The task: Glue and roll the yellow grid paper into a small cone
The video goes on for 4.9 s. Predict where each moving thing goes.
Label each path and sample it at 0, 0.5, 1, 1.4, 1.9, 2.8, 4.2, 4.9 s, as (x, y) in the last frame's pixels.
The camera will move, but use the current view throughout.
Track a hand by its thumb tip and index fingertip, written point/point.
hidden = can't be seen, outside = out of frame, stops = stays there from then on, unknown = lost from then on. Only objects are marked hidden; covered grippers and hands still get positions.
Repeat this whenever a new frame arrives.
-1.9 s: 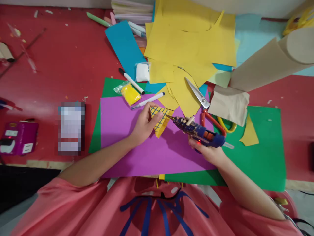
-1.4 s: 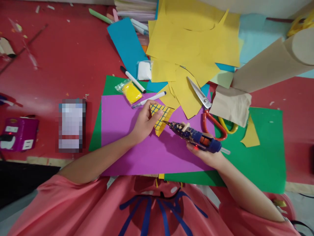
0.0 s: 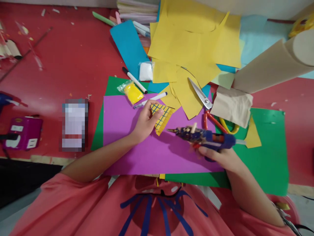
yellow paper with blue grid: (161, 116) (163, 117) (163, 118) (164, 120) (167, 122) (172, 122) (170, 128) (170, 127)
dark blue hot glue gun: (206, 138) (300, 144) (287, 148) stops
left hand: (163, 109)/(158, 107) (163, 110)/(159, 109) (164, 110)/(159, 108) (165, 111)/(160, 110) (167, 115)/(161, 115) (168, 117)/(165, 125) (169, 122)/(166, 130) (169, 122)/(167, 130)
right hand: (197, 149)/(196, 150) (313, 175)/(297, 169) unknown

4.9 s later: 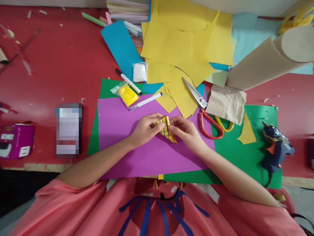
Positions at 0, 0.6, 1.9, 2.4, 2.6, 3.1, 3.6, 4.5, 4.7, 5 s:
yellow paper with blue grid: (165, 128) (166, 128) (166, 123) (165, 123) (165, 122) (163, 120) (162, 119) (160, 119) (160, 120) (160, 123)
left hand: (164, 123)/(163, 131) (166, 123)/(167, 126) (162, 117)/(161, 124) (166, 119)/(164, 123) (166, 118)/(164, 123) (163, 117)/(163, 118) (168, 122)/(167, 118) (167, 121)/(166, 118) (167, 122)/(166, 119) (168, 124)/(168, 123)
right hand: (168, 126)/(169, 126) (168, 126)/(170, 126) (169, 128)/(166, 120) (170, 128)/(165, 121) (170, 126)/(166, 119) (172, 125)/(169, 122) (171, 126)/(172, 123) (173, 125)/(172, 122) (175, 127)/(172, 125) (175, 132)/(172, 130)

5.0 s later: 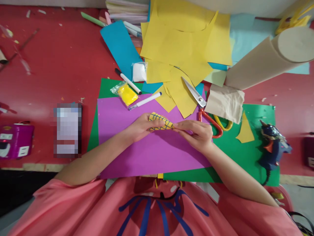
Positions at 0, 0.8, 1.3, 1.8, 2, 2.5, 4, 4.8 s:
yellow paper with blue grid: (160, 122) (162, 127) (162, 131) (159, 135) (158, 135) (157, 146) (163, 128) (168, 134)
left hand: (168, 123)/(167, 122) (168, 129)/(172, 122) (168, 127)/(171, 126) (168, 126)/(170, 132) (167, 126)/(170, 136) (169, 151)/(166, 149) (170, 151)/(167, 118) (173, 155)/(174, 131)
right hand: (175, 131)/(172, 129) (173, 125)/(171, 123) (176, 125)/(173, 124) (176, 129)/(173, 126) (176, 131)/(172, 130) (172, 136)/(170, 136) (180, 119)/(179, 121) (183, 122)/(180, 120)

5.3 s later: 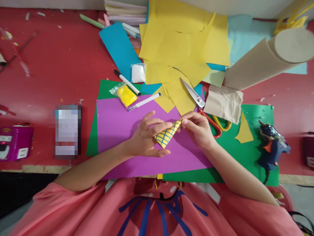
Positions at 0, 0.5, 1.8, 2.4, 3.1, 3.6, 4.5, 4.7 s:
yellow paper with blue grid: (166, 135) (164, 123) (173, 119) (177, 113) (160, 129) (159, 131) (152, 133) (149, 132)
scissors with red and yellow handles: (201, 104) (201, 104) (201, 104) (201, 104) (201, 104) (201, 104) (209, 108) (242, 110)
curved yellow paper scrap: (181, 96) (181, 96) (181, 96) (181, 96) (181, 96) (181, 96) (184, 98) (211, 97)
left hand: (171, 155)/(173, 126) (166, 139)/(164, 119) (164, 123)/(167, 124) (161, 121)/(158, 117) (152, 112)/(148, 114) (154, 111)/(147, 116) (158, 111)/(155, 116) (157, 112)/(155, 115)
right hand: (182, 121)/(181, 121) (179, 117)/(177, 116) (174, 123)/(172, 125) (179, 117)/(175, 121) (167, 131)/(162, 140) (200, 122)/(197, 112) (216, 130)/(219, 103) (234, 134)/(230, 109)

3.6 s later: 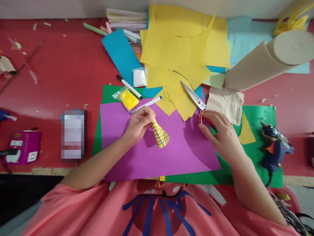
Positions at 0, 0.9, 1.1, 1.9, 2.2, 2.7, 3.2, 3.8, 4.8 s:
yellow paper with blue grid: (160, 134) (154, 136) (151, 135) (157, 135) (158, 134) (158, 135) (154, 135) (155, 142) (155, 145)
dark blue hot glue gun: (277, 142) (277, 142) (277, 142) (277, 142) (277, 142) (277, 142) (278, 142) (236, 137) (199, 134)
scissors with red and yellow handles: (202, 106) (210, 110) (241, 114) (212, 146) (199, 145) (204, 116) stops
curved yellow paper scrap: (183, 99) (185, 102) (211, 101) (185, 134) stops
beige paper towel sheet: (226, 104) (226, 105) (221, 108) (218, 113) stops
left hand: (156, 115)/(149, 119) (159, 115)/(157, 120) (159, 115)/(157, 119) (160, 120)/(161, 113) (160, 119)/(162, 111) (161, 118)/(161, 116) (163, 118)/(167, 118) (170, 133)/(171, 131) (173, 135)/(173, 132)
right hand: (201, 124)/(198, 115) (217, 132)/(220, 106) (235, 137)/(230, 111) (206, 155)/(206, 141) (197, 154)/(196, 142) (231, 136)/(237, 125) (260, 152)/(273, 160) (229, 158)/(228, 158) (193, 144)/(196, 142)

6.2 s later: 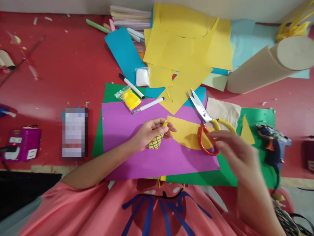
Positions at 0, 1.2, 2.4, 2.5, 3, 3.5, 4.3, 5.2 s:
yellow paper with blue grid: (156, 140) (164, 139) (179, 143) (179, 144) (175, 140) (173, 137) (176, 133) (178, 134)
left hand: (171, 127)/(172, 127) (169, 129)/(170, 126) (167, 129)/(169, 129) (167, 129)/(168, 130) (167, 127)/(168, 128) (166, 125)/(165, 128) (165, 125)/(165, 126) (166, 126)/(167, 124)

